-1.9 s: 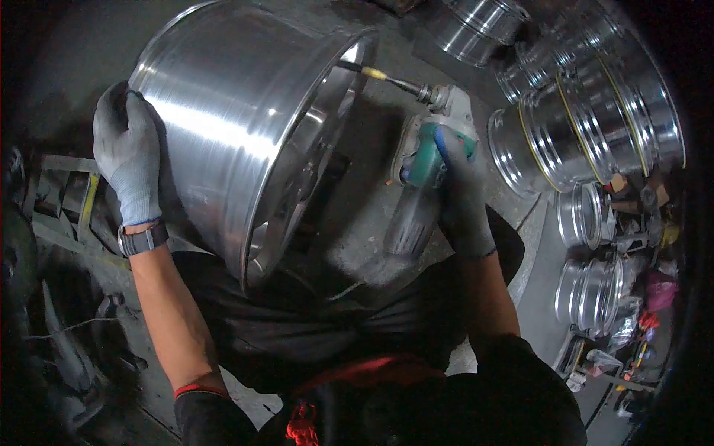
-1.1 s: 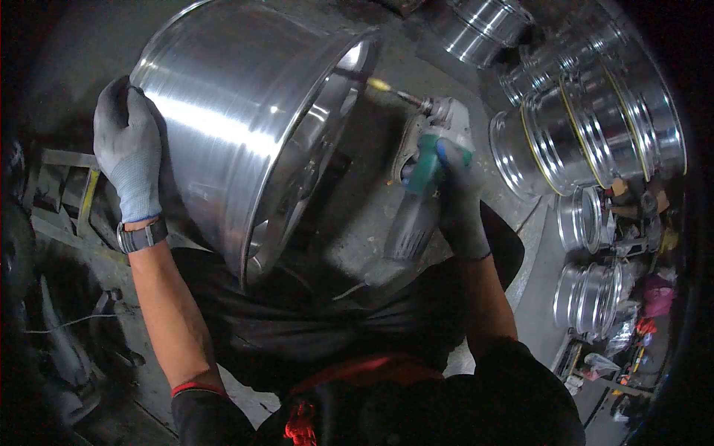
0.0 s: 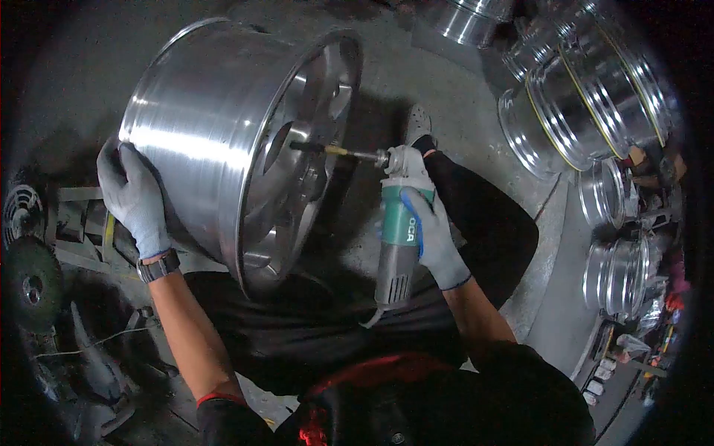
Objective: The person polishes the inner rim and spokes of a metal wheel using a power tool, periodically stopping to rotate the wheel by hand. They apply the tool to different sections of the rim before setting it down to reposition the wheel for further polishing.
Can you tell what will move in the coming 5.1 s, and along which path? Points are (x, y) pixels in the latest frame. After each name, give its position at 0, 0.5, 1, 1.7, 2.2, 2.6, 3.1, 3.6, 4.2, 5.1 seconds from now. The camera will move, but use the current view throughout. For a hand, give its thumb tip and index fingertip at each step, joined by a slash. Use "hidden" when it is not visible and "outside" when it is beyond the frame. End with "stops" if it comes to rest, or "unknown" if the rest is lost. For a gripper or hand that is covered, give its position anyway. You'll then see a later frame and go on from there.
large silver spoked alloy wheel: (240, 152) (234, 155) (233, 155) (234, 161) (233, 162) (233, 155) (228, 149) (224, 161) (237, 153) (234, 155)
green and grey angle grinder with polishing bit: (402, 217) (400, 231) (392, 244) (385, 250) (384, 244) (409, 244) (438, 262) (424, 257) (402, 258) (394, 251)
left hand: (124, 141)/(115, 136) (120, 166)/(116, 162) (123, 185)/(118, 188) (123, 179)/(121, 180) (121, 179)/(122, 179) (122, 183)/(121, 182) (132, 205)/(126, 200) (113, 164)/(118, 163) (119, 143)/(111, 150) (126, 165)/(121, 168)
right hand: (408, 189)/(400, 176) (402, 203)/(399, 188) (389, 221)/(396, 196) (382, 230)/(400, 197) (380, 223)/(398, 191) (431, 220)/(406, 205) (483, 238)/(443, 216) (459, 235)/(426, 214) (426, 236)/(403, 217) (416, 226)/(387, 217)

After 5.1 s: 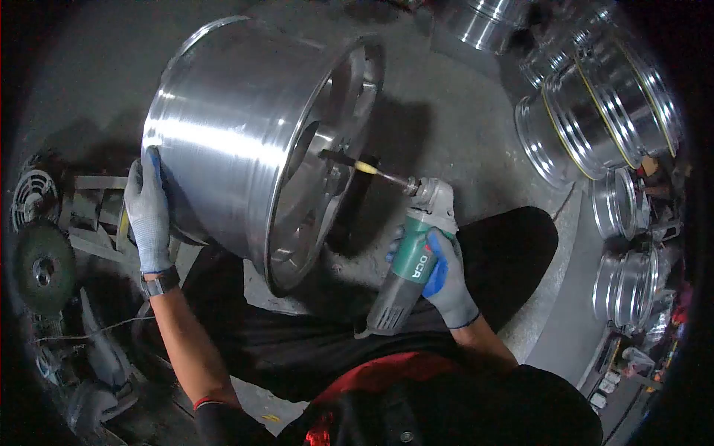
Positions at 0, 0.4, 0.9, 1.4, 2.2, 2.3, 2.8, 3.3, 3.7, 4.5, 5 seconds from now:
green and grey angle grinder with polishing bit: (415, 250) (416, 245) (413, 246) (414, 242) (416, 242) (418, 232) (416, 232) (414, 237) (414, 236) (417, 226) (418, 229)
left hand: (152, 154)/(146, 157) (147, 154)/(146, 157) (148, 161)/(144, 164) (151, 169)/(147, 169) (148, 170)/(148, 168) (148, 171)/(147, 170) (147, 172)/(148, 169) (147, 172)/(148, 170) (147, 173)/(147, 170) (147, 157)/(144, 157) (149, 151)/(143, 158)
right hand: (437, 227)/(409, 217) (433, 221)/(408, 211) (427, 225)/(410, 209) (426, 225)/(411, 210) (428, 218)/(408, 207) (427, 213)/(415, 194) (424, 213)/(421, 191) (420, 219)/(416, 197) (420, 219)/(414, 198) (436, 194)/(410, 188) (431, 204)/(416, 189)

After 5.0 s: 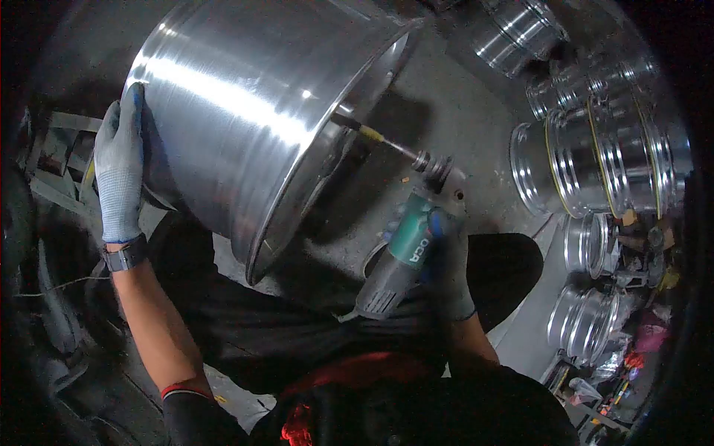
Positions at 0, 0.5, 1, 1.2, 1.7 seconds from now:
green and grey angle grinder with polishing bit: (414, 233) (421, 229) (444, 197) (444, 194) (458, 176)
left hand: (132, 87)/(123, 96) (134, 87)/(128, 95) (136, 68)/(122, 80) (140, 65)/(121, 71) (147, 55)/(116, 63)
right hand: (434, 211)/(419, 191) (452, 199)/(421, 187) (471, 169)/(449, 157) (471, 164)/(450, 154) (497, 142)/(459, 131)

